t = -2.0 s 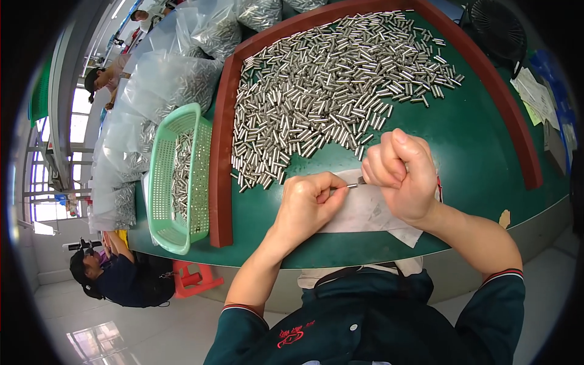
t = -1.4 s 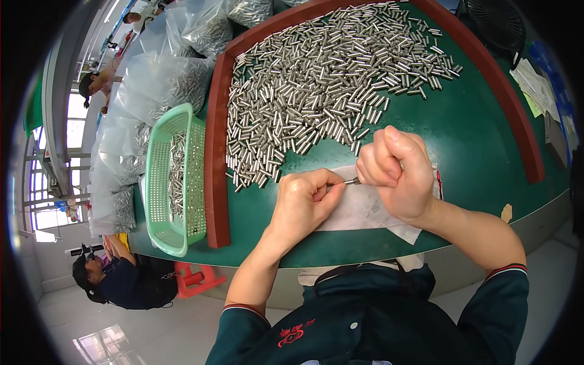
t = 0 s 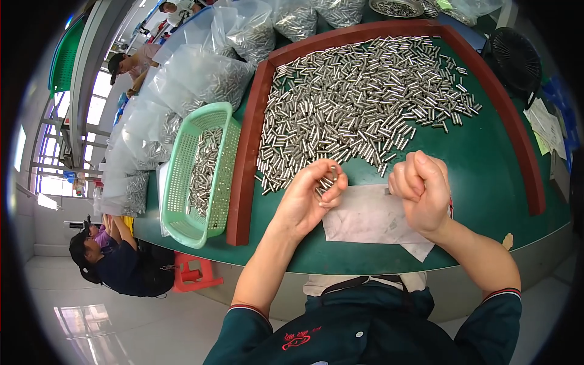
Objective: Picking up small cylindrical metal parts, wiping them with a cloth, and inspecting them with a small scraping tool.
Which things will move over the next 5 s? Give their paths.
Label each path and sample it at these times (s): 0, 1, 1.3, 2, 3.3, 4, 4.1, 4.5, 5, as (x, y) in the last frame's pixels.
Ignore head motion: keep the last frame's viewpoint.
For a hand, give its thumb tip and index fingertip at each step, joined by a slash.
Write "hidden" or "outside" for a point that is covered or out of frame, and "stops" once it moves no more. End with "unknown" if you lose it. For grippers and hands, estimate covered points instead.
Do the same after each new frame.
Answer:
small metal scraping tool: (387, 191) (382, 200) (381, 200) stops
small cylindrical metal part: hidden (370, 201) (369, 201) (369, 202) (335, 168) hidden hidden hidden hidden
small cylindrical metal part: hidden hidden hidden hidden hidden (330, 165) (343, 172) (367, 198) (366, 199)
left hand: (321, 165)/(334, 172) (359, 205)/(358, 201) (357, 204)/(355, 200) (360, 205)/(358, 201) (327, 166)/(340, 162) (330, 170)/(325, 169) (339, 180)/(335, 178) (358, 202)/(353, 200) (358, 203)/(354, 200)
right hand: (415, 156)/(420, 191) (415, 159)/(417, 199) (412, 158)/(414, 198) (412, 156)/(415, 196) (403, 158)/(409, 195) (403, 158)/(409, 194) (403, 157)/(410, 194) (410, 154)/(413, 194) (408, 156)/(411, 196)

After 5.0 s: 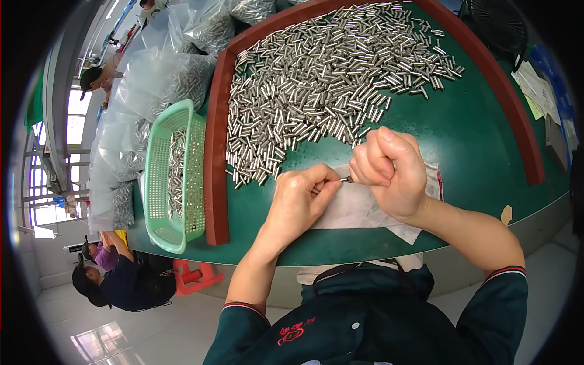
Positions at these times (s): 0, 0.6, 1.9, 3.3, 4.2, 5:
small cylindrical metal part: hidden hidden hidden hidden (322, 150) (336, 181)
left hand: (334, 184)/(331, 182) (335, 182)/(330, 180) (276, 147)/(295, 149) (300, 162)/(304, 155) (315, 157)/(313, 151) (329, 186)/(327, 179)
right hand: (381, 127)/(390, 172) (361, 139)/(379, 175) (381, 130)/(393, 171) (378, 124)/(393, 166) stops

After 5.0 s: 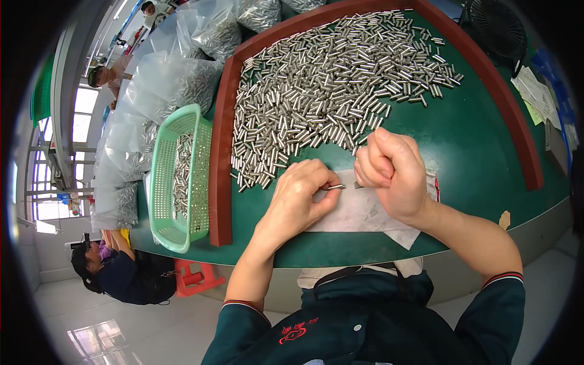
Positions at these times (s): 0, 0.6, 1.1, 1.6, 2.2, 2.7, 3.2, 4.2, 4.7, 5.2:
small metal scraping tool: (358, 185) (347, 184) (345, 185) (350, 188) (362, 181) (361, 183) (360, 182) (349, 182) (346, 184) (358, 180)
small cylindrical metal part: (337, 186) (338, 187) (339, 186) (339, 188) (327, 174) (326, 164) (344, 181) (343, 185) (344, 185) (336, 172)
small cylindrical metal part: hidden hidden hidden hidden (340, 187) (340, 187) (342, 186) (341, 188) (340, 182) (339, 174)
left hand: (331, 191)/(328, 185) (332, 192)/(329, 185) (335, 192)/(331, 187) (334, 192)/(330, 186) (326, 184)/(324, 174) (322, 172)/(324, 166) (334, 185)/(336, 176) (335, 193)/(337, 184) (335, 195)/(336, 188) (335, 182)/(332, 176)
right hand: (378, 130)/(391, 172) (377, 133)/(386, 179) (371, 141)/(382, 184) (371, 139)/(383, 179) (382, 133)/(394, 173) (384, 134)/(394, 176) (388, 127)/(397, 172) (380, 132)/(387, 176) (366, 143)/(377, 184) (380, 137)/(392, 177)

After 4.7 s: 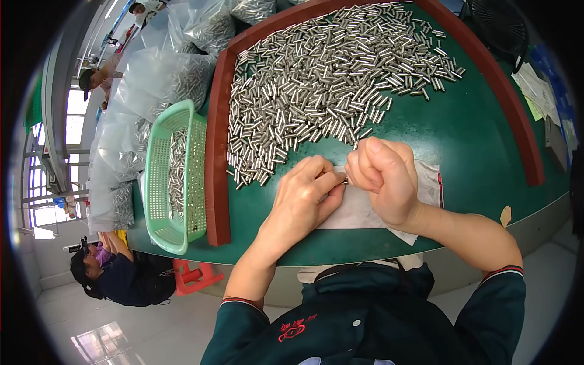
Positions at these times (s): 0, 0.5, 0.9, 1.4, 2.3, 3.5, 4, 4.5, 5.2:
small metal scraping tool: (349, 181) (362, 177) (361, 176) (362, 175) (362, 173) (356, 176) (356, 176) (356, 180) (365, 173)
small cylindrical metal part: (345, 181) (336, 168) (320, 151) (317, 151) hidden hidden hidden hidden hidden
small cylindrical metal part: (341, 177) (340, 170) (324, 159) (323, 156) hidden hidden hidden hidden hidden
small cylindrical metal part: hidden hidden hidden hidden (347, 150) (349, 178) (349, 178) (349, 176) (315, 149)
left hand: (336, 191)/(336, 184) (336, 177)/(332, 171) (315, 157)/(327, 149) (308, 150)/(327, 150) (337, 157)/(334, 151) (338, 183)/(336, 181) (339, 182)/(334, 181) (340, 181)/(335, 181) (305, 149)/(315, 141)
right hand: (370, 138)/(381, 181) (384, 132)/(396, 173) (386, 126)/(396, 168) unknown

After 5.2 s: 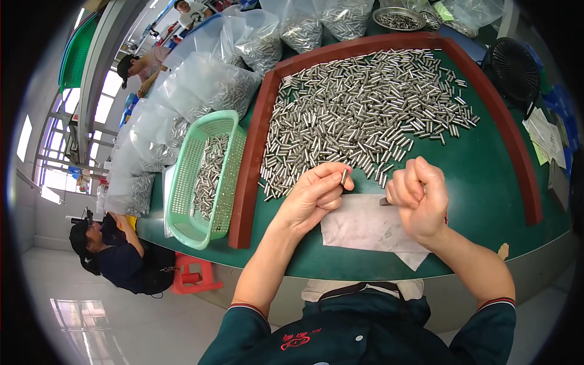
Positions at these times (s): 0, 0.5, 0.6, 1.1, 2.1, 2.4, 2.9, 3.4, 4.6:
small cylindrical metal part: hidden hidden hidden (370, 179) (370, 208) (369, 208) (369, 208) (367, 206) hidden
left hand: (335, 176)/(345, 170) (344, 172)/(347, 180) (361, 182)/(357, 177) (360, 185)/(361, 182) (362, 209)/(357, 207) (361, 210)/(356, 207) (361, 210)/(356, 208) (360, 209)/(354, 207) (363, 182)/(363, 175)
right hand: (418, 159)/(421, 197) (417, 158)/(421, 196) (416, 157)/(420, 195) (418, 156)/(420, 195) (408, 165)/(412, 201) (410, 168)/(412, 203) (405, 172)/(407, 210) (401, 170)/(405, 204) unknown

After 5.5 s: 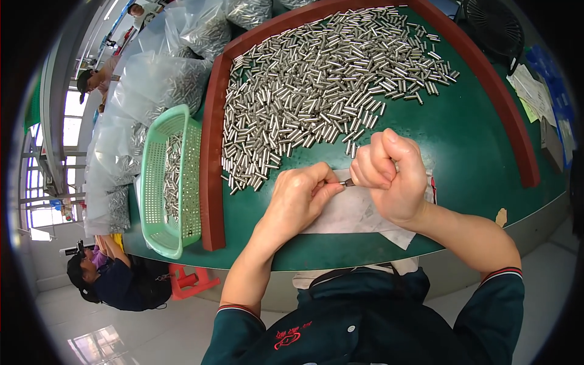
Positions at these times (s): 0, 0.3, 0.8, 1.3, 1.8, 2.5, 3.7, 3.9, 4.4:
small metal scraping tool: hidden hidden (353, 176) (353, 180) (353, 180) (356, 179) (344, 185) (343, 187) (356, 189)
small cylindrical metal part: (343, 183) (342, 184) (340, 180) (305, 152) hidden hidden hidden hidden hidden
small cylindrical metal part: hidden hidden hidden hidden hidden hidden (340, 186) (339, 186) (328, 169)
left hand: (335, 187)/(327, 185) (335, 187)/(326, 185) (331, 182)/(323, 181) (295, 147)/(310, 146) (323, 145)/(319, 134) (327, 159)/(319, 158) (332, 190)/(325, 190) (331, 191)/(322, 190) (322, 173)/(320, 174)

